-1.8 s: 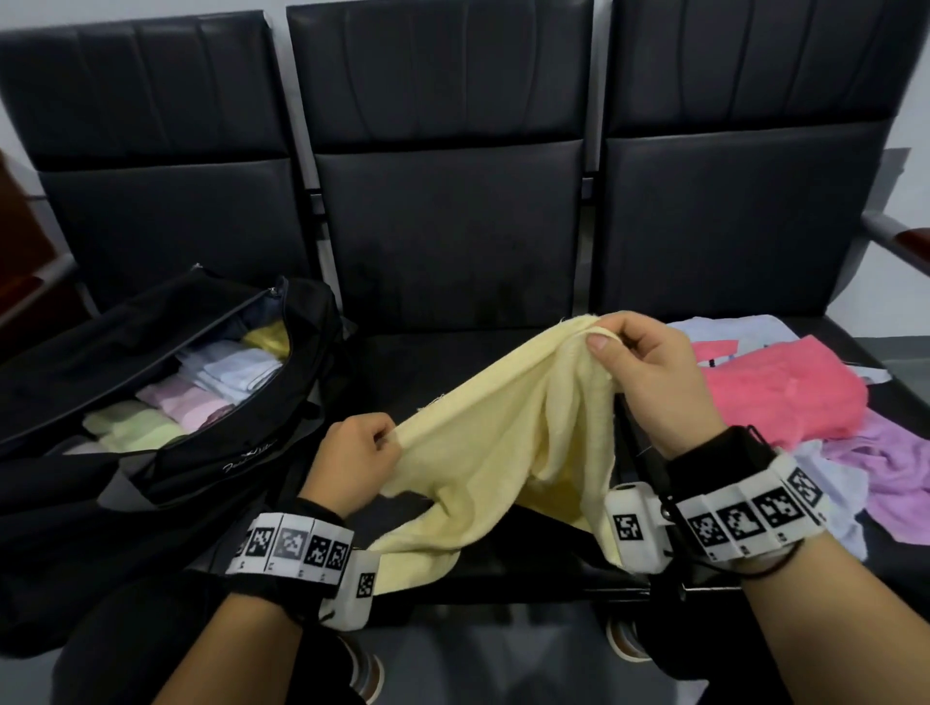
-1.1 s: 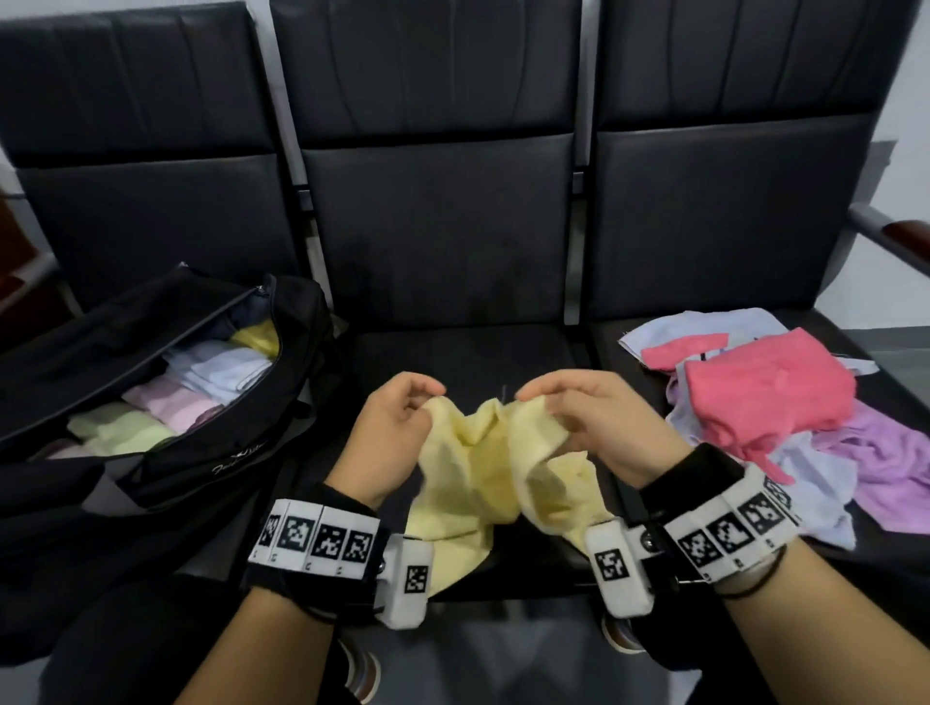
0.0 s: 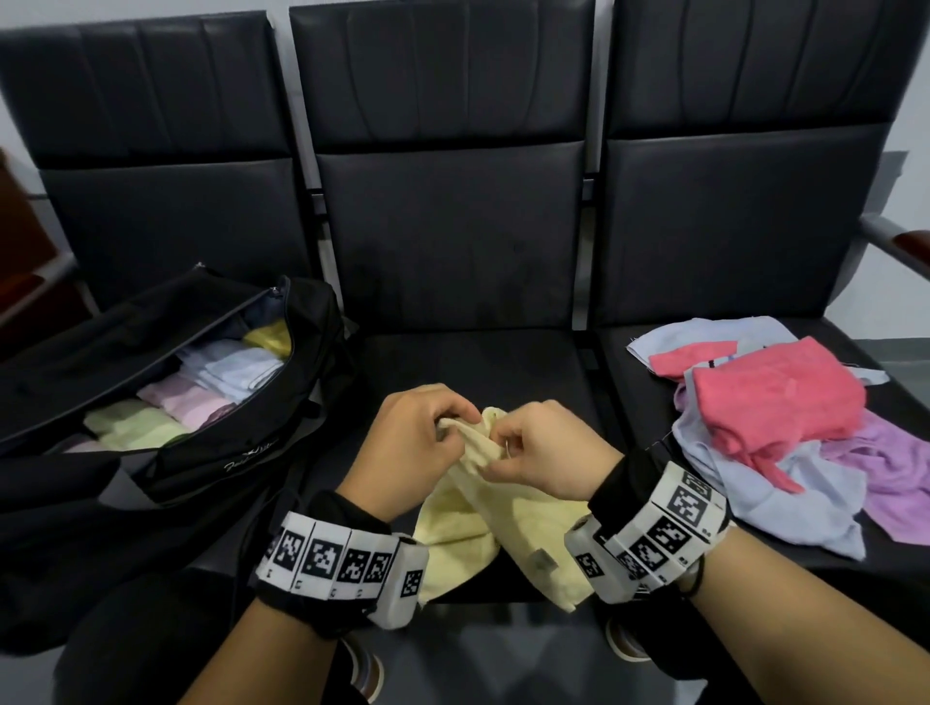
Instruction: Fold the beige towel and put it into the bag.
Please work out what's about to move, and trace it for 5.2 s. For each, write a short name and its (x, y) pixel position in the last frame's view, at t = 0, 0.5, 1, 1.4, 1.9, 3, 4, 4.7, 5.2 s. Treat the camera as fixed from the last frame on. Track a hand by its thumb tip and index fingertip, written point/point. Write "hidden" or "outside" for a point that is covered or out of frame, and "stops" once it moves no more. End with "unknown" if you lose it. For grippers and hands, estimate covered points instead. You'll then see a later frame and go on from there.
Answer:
beige towel: (494, 509) (423, 472) (435, 423) (467, 424) (462, 285) (484, 510) (516, 497) (449, 501) (446, 500)
left hand: (451, 433)/(480, 426) (297, 357)/(321, 338) (246, 343)/(276, 329) (251, 329)/(274, 319) (248, 223)/(268, 210) (355, 461)/(370, 452) (398, 504)/(412, 492) (414, 506)/(407, 474) (391, 518)/(408, 489)
right hand: (482, 469)/(511, 467) (564, 465)/(568, 442) (586, 366)/(600, 386) (635, 291)/(634, 284) (661, 194)/(651, 187) (603, 439)/(604, 447) (615, 460)/(611, 451) (480, 499)/(468, 478) (483, 552)/(465, 537)

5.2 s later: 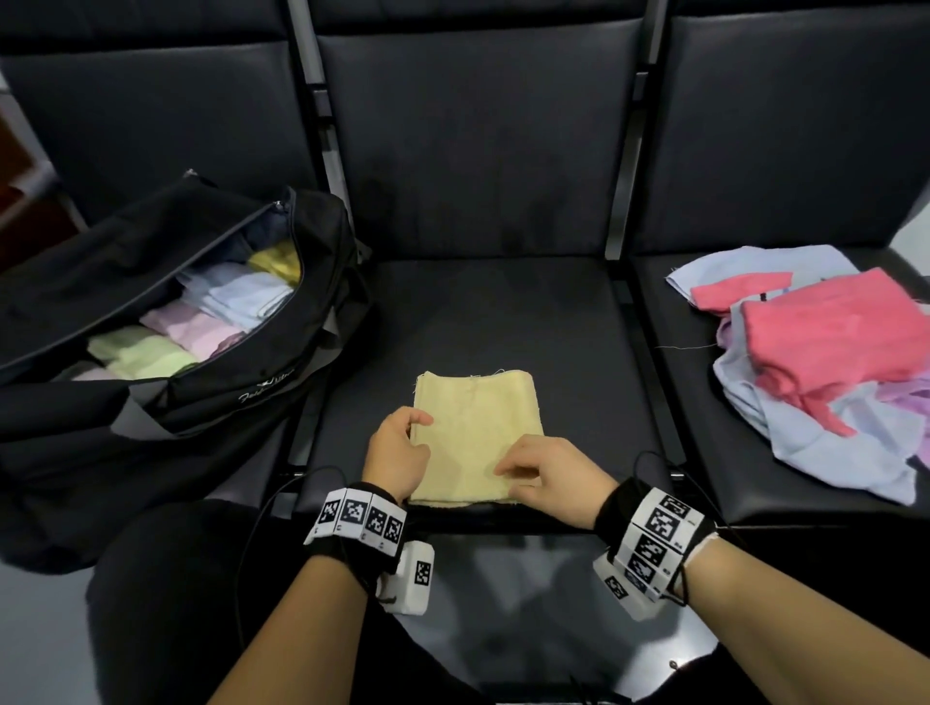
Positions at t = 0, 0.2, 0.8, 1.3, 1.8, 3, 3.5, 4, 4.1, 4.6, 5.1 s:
beige towel: (474, 436) (473, 436) (477, 420) (484, 419) (502, 443) (505, 412) (463, 333) (306, 304) (271, 315) (162, 319) (202, 325)
left hand: (416, 452)/(433, 424) (413, 442)/(430, 417) (462, 471)/(474, 440) (438, 463)/(454, 451) (448, 430)/(445, 436) (523, 431)/(517, 365) (450, 314)/(447, 289) (276, 288)/(285, 286) (238, 301)/(254, 306) (142, 319)/(138, 319) (176, 321)/(178, 327)
right hand: (514, 489)/(495, 474) (513, 495)/(498, 480) (546, 454)/(527, 443) (545, 450)/(534, 440) (547, 418)/(555, 396) (500, 402)/(483, 372) (493, 376)/(491, 329) (330, 288)/(335, 278) (283, 281)/(287, 277) (178, 305)/(180, 295) (217, 319)/(214, 306)

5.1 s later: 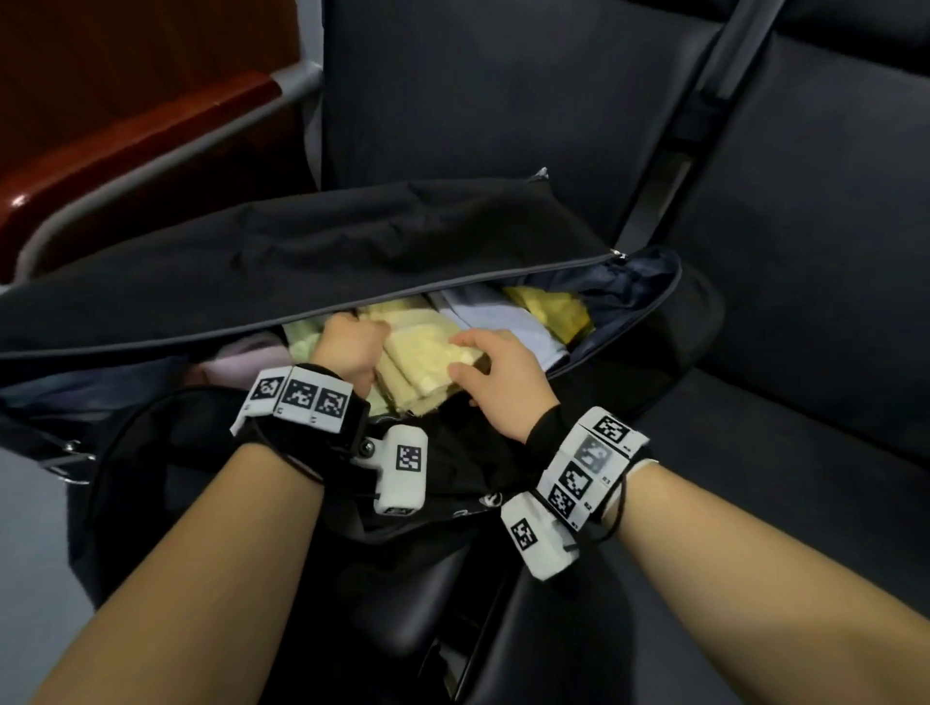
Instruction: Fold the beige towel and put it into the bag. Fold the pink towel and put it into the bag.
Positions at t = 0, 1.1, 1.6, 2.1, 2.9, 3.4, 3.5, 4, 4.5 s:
beige towel: (418, 352) (401, 364) stops
left hand: (392, 334)/(383, 333) (720, 417)/(743, 394) outside outside outside outside outside outside outside
right hand: (451, 366)/(449, 340) (811, 546)/(782, 499) outside outside outside outside outside outside outside

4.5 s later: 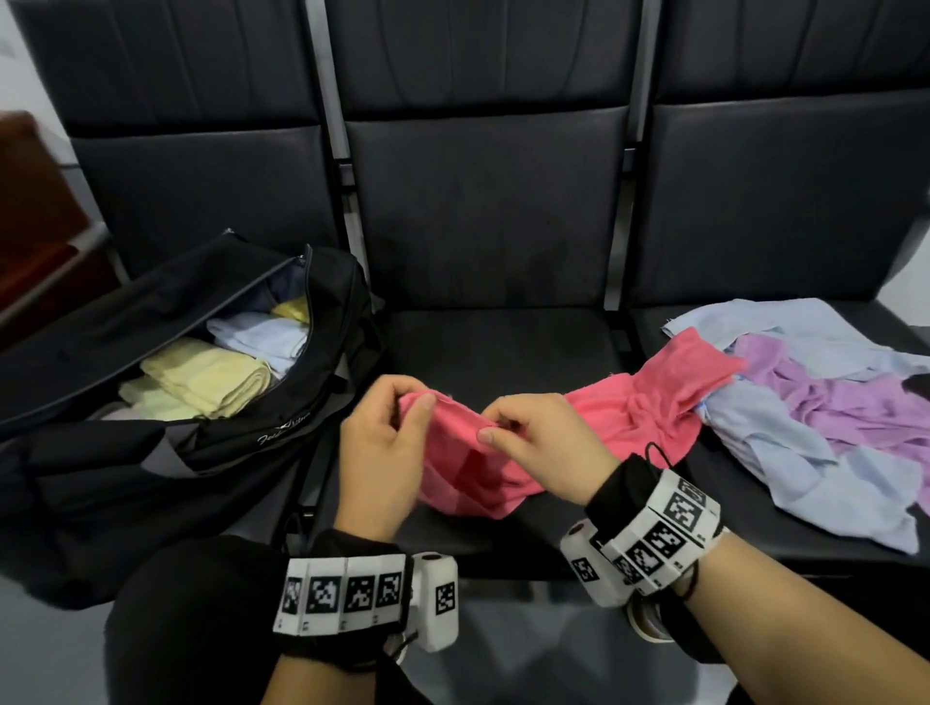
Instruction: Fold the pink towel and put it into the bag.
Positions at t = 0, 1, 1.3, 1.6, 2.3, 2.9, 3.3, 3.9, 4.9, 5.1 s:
pink towel: (581, 424) (539, 452) (546, 456) (502, 453) (488, 468) (512, 362) (499, 440) (499, 468) (454, 448) (428, 432)
left hand: (427, 395)/(433, 398) (484, 421)/(519, 402) (498, 433)/(503, 434) (403, 392)/(414, 385) (272, 356)/(276, 350) (379, 243)/(388, 231) (501, 381)/(518, 364) (531, 405)/(551, 390) (391, 344)/(415, 325) (319, 333)/(338, 305)
right hand: (480, 434)/(484, 438) (509, 422)/(499, 423) (502, 432)/(506, 425) (537, 444)/(538, 445) (635, 391)/(631, 395) (685, 290)/(677, 279) (591, 408)/(575, 389) (528, 400)/(544, 407) (567, 481)/(574, 474) (590, 470)/(599, 459)

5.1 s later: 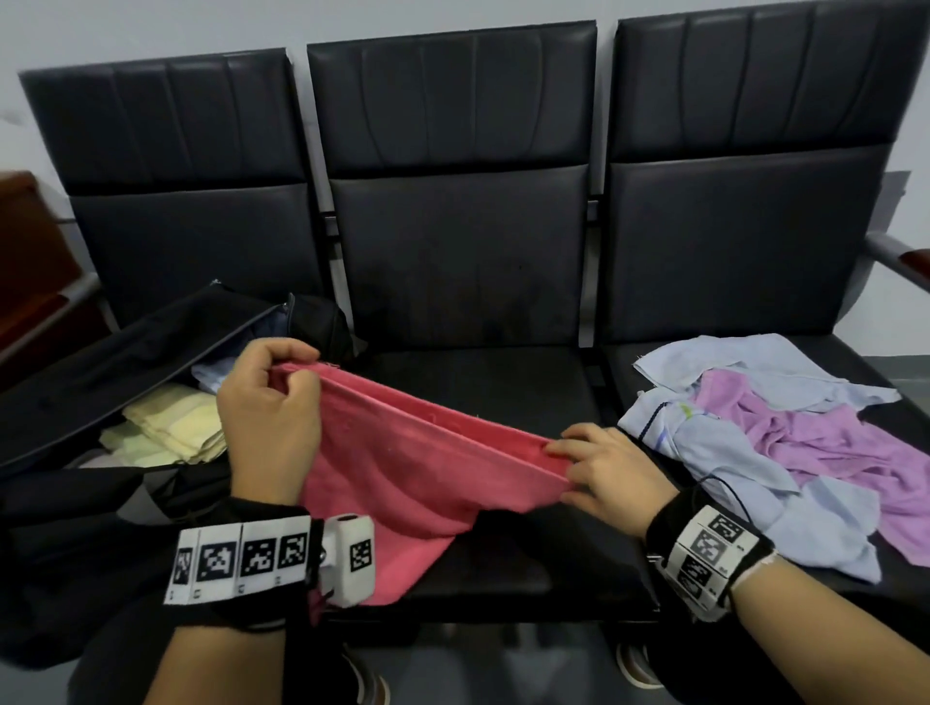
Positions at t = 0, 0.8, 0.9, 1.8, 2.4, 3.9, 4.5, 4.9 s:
pink towel: (407, 472) (419, 466) (422, 463) (461, 357) (470, 451) (487, 497) (479, 496) (449, 498)
left hand: (292, 381)/(310, 355) (248, 387)/(267, 376) (244, 386)/(264, 375) (274, 269)/(294, 258) (311, 464)/(326, 463) (369, 497)/(383, 487) (405, 483)/(417, 471) (404, 486)/(407, 474)
right hand: (560, 507)/(568, 495) (602, 387)/(608, 387) (615, 374)/(624, 374) (622, 231)/(619, 232) (629, 438)/(631, 443) (587, 485)/(599, 489) (546, 448)/(540, 442) (430, 479)/(433, 457)

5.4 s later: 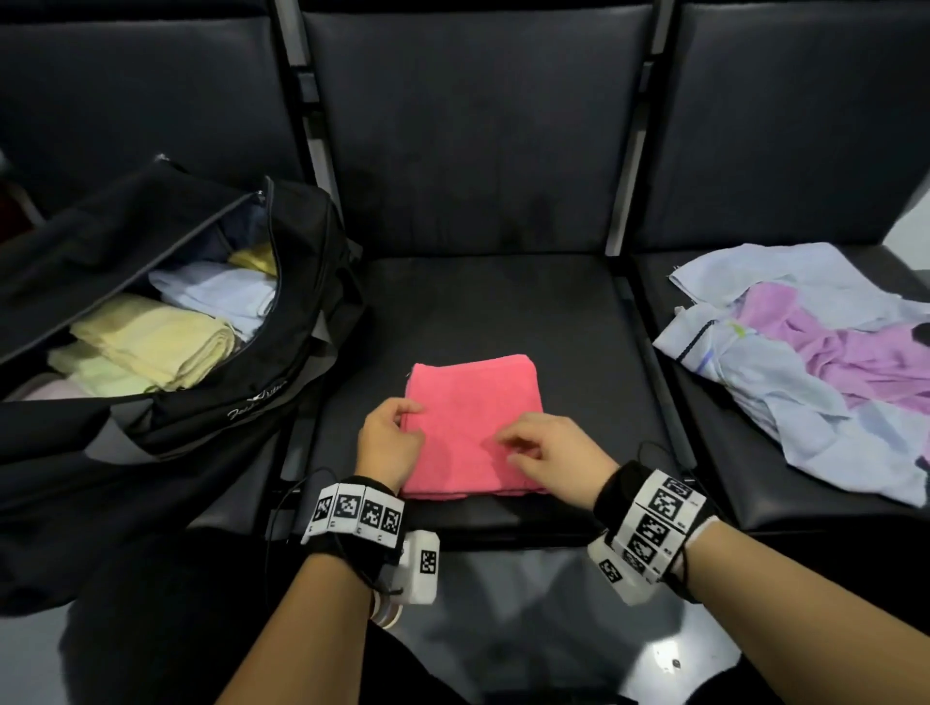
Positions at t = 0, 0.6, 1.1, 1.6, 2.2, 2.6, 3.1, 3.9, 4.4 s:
pink towel: (471, 426) (474, 414) (475, 410) (501, 432) (501, 440) (497, 433) (341, 378) (122, 333) (83, 367)
left hand: (412, 440)/(426, 411) (484, 490)/(480, 448) (437, 454)/(449, 439) (441, 426)/(441, 422) (444, 421)/(434, 419) (495, 448)/(501, 376) (347, 367)/(337, 332) (32, 376)/(37, 387) (13, 364)/outside
right hand: (514, 457)/(492, 442) (533, 467)/(510, 452) (545, 458)/(523, 442) (555, 412)/(559, 408) (541, 419)/(548, 413) (517, 408)/(511, 387) (347, 338)/(354, 279) (115, 330)/(112, 307) (71, 362)/(94, 342)

